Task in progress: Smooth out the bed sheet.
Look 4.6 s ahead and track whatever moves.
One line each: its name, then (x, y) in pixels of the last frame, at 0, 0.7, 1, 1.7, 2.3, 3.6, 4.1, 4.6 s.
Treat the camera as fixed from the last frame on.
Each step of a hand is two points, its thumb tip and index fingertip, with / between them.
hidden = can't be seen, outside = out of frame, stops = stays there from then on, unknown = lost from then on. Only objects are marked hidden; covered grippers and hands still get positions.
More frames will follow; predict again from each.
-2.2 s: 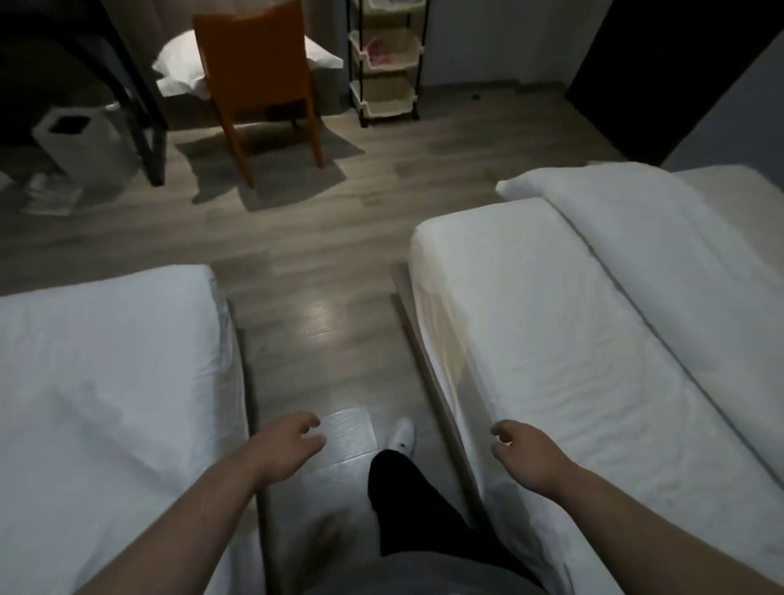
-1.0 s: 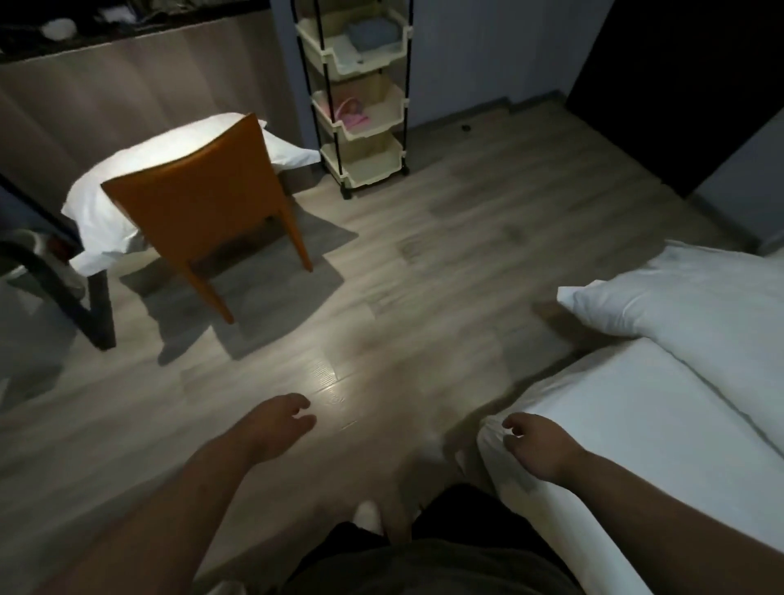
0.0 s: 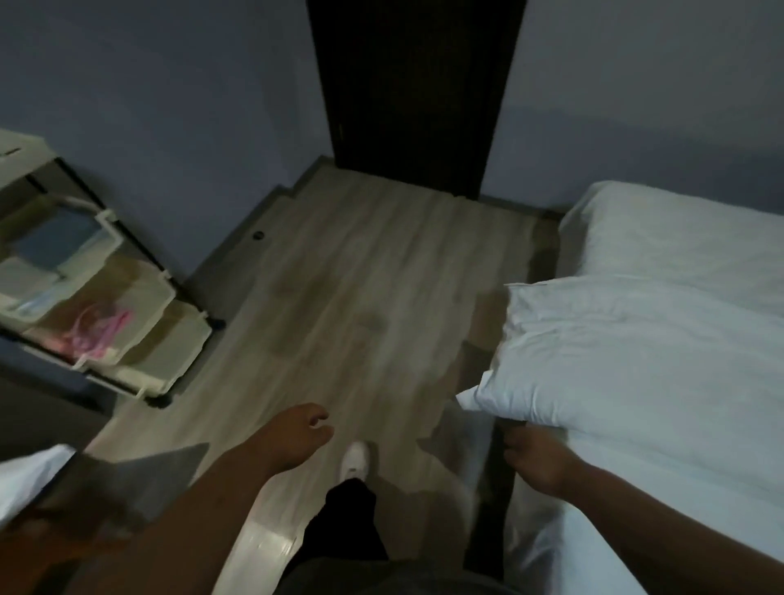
white folded duvet: (668, 368) (668, 368) (668, 368) (668, 368) (710, 351) (703, 278) outside outside
left hand: (331, 426)/(328, 412) (417, 273)/(412, 274) (466, 251)/(459, 253) (547, 250)/(546, 249) (588, 298)/(583, 288) (601, 243)/(605, 250) unknown
right hand: (510, 452)/(510, 459) (516, 368)/(516, 372) (542, 357)/(548, 364) (544, 372)/(545, 386) (557, 382)/(566, 402) (597, 326)/(610, 346) outside outside

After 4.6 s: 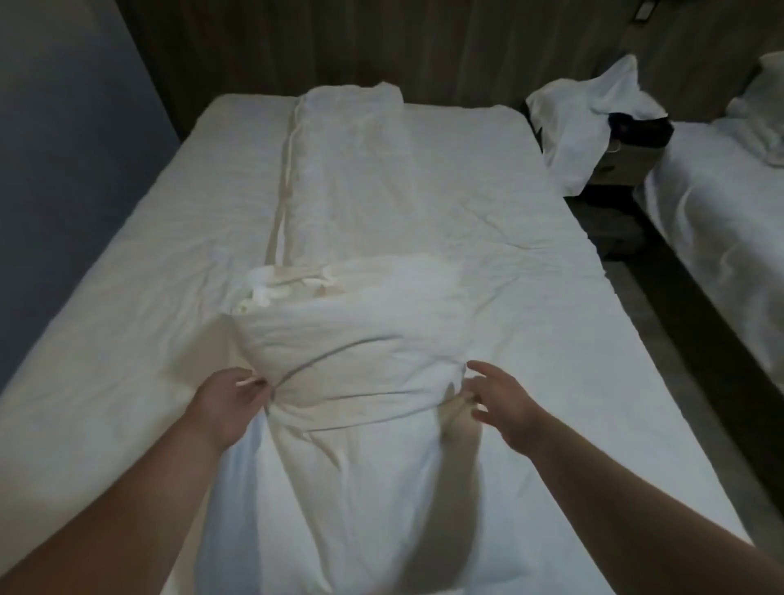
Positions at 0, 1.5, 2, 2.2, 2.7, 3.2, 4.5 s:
white folded duvet: (361, 331) (364, 314) (358, 291) (359, 296) (505, 176) stops
left hand: (264, 373)/(255, 383) (286, 326)/(284, 335) (311, 261)/(282, 244) (342, 310)/(319, 278) (331, 345)/(314, 326) (365, 593)/(356, 557) outside
right hand: (463, 385)/(462, 367) (460, 314)/(466, 306) (424, 259)/(442, 246) (399, 305)/(413, 280) (433, 338)/(429, 334) outside unknown

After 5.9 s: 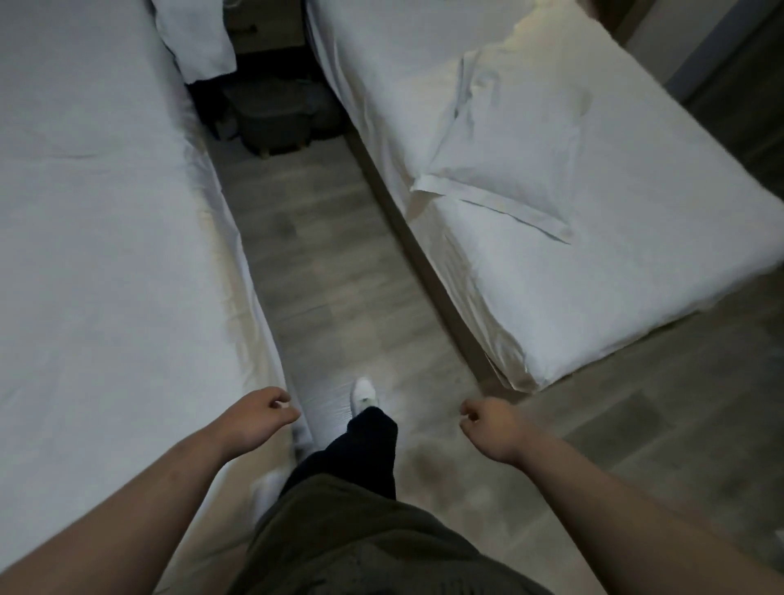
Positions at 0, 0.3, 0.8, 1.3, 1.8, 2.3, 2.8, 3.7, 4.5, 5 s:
left hand: (296, 411)/(290, 399) (294, 327)/(285, 327) (278, 224)/(273, 228) (262, 143)/(258, 152) (179, 102)/(171, 117) (115, 71)/(109, 92) (31, 52)/(29, 74) outside outside outside
right hand: (464, 418)/(461, 410) (443, 312)/(442, 309) (406, 193)/(408, 203) (360, 100)/(361, 109) (247, 47)/(252, 55) (172, 10)/(178, 20) (87, 9)/(85, 21) outside outside outside

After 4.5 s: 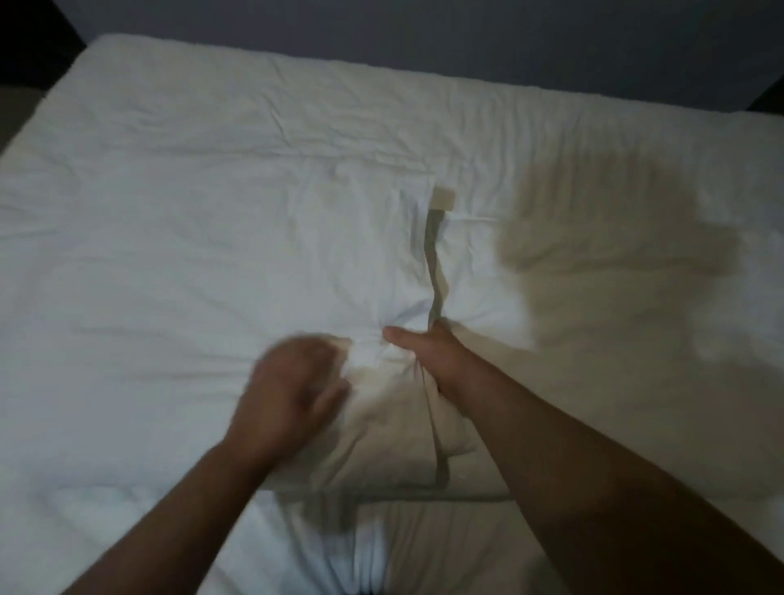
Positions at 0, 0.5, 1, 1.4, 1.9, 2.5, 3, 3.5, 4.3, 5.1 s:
white folded duvet: (410, 337) (400, 336) (589, 387) outside outside outside outside outside outside (589, 350)
left hand: (344, 376)/(330, 349) (241, 341)/(186, 300) (485, 385)/(442, 312) (711, 423)/(655, 342) outside outside outside outside outside/(754, 351) (461, 360)/(406, 315)
right hand: (380, 332)/(389, 328) (375, 343)/(381, 333) (645, 382)/(662, 353) outside outside outside outside outside outside (520, 341)/(534, 299)

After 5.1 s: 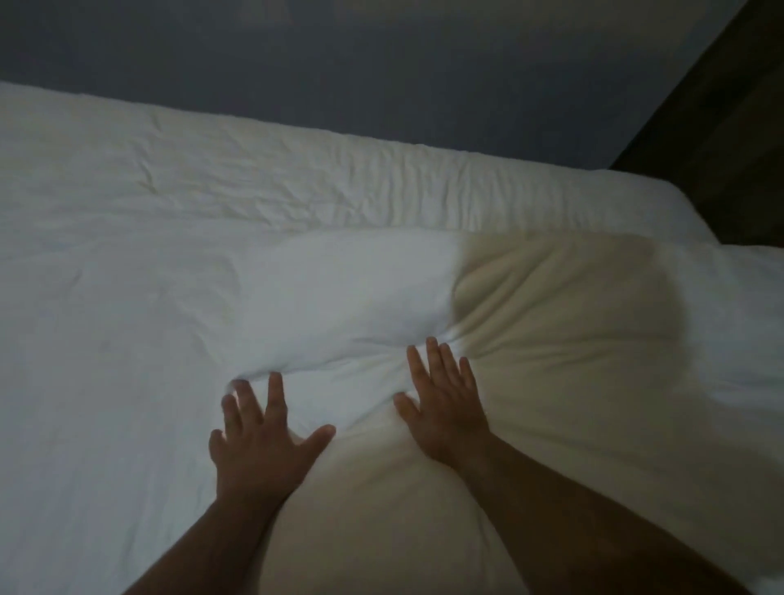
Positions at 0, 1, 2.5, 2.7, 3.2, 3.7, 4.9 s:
white folded duvet: (466, 399) (545, 435) (728, 388) (746, 395) outside outside outside
left hand: (329, 423)/(268, 374) (362, 394)/(350, 368) (712, 383)/(671, 313) (748, 357)/(703, 303) outside/(756, 333) outside/(776, 331) outside
right hand: (399, 394)/(414, 345) (506, 412)/(493, 404) (748, 416)/outside (751, 413)/(773, 415) outside outside outside

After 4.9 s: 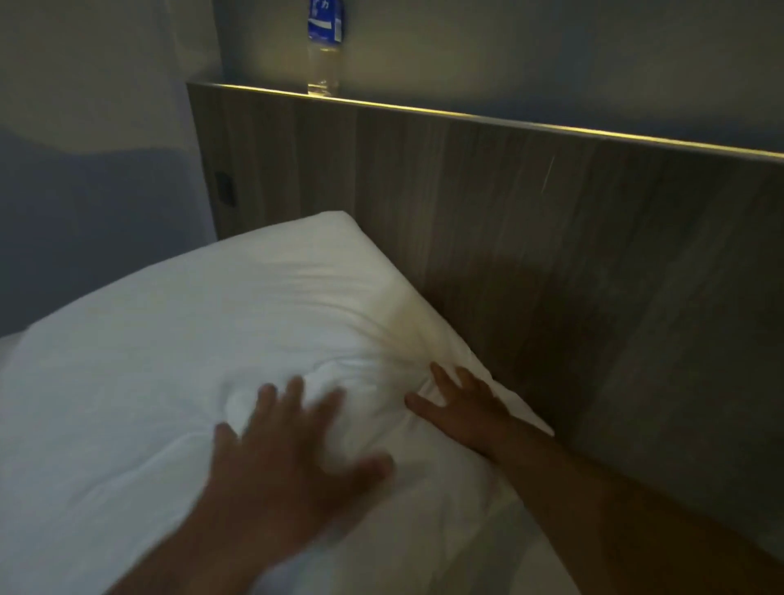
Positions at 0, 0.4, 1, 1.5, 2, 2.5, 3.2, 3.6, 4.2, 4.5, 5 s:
white folded duvet: (257, 393) (282, 389) (278, 412) (273, 404) (268, 417) (287, 390) (298, 422) (271, 420) (271, 418) (274, 423) (285, 421)
left hand: (375, 457)/(326, 370) (376, 497)/(323, 409) (363, 483)/(311, 407) (359, 458)/(312, 401) (410, 486)/(327, 450) (377, 300)/(349, 254) (367, 335)/(344, 307) (308, 310)/(266, 295) (247, 363)/(182, 346) (255, 387)/(193, 364) (238, 359)/(182, 348)
right hand: (406, 396)/(432, 362) (392, 407)/(422, 370) (384, 401)/(412, 368) (382, 398)/(406, 366) (426, 389)/(451, 364) (413, 389)/(453, 361) (404, 403)/(439, 380) (409, 398)/(440, 375) (311, 324)/(327, 302) (314, 340)/(327, 316) (358, 352)/(371, 331)

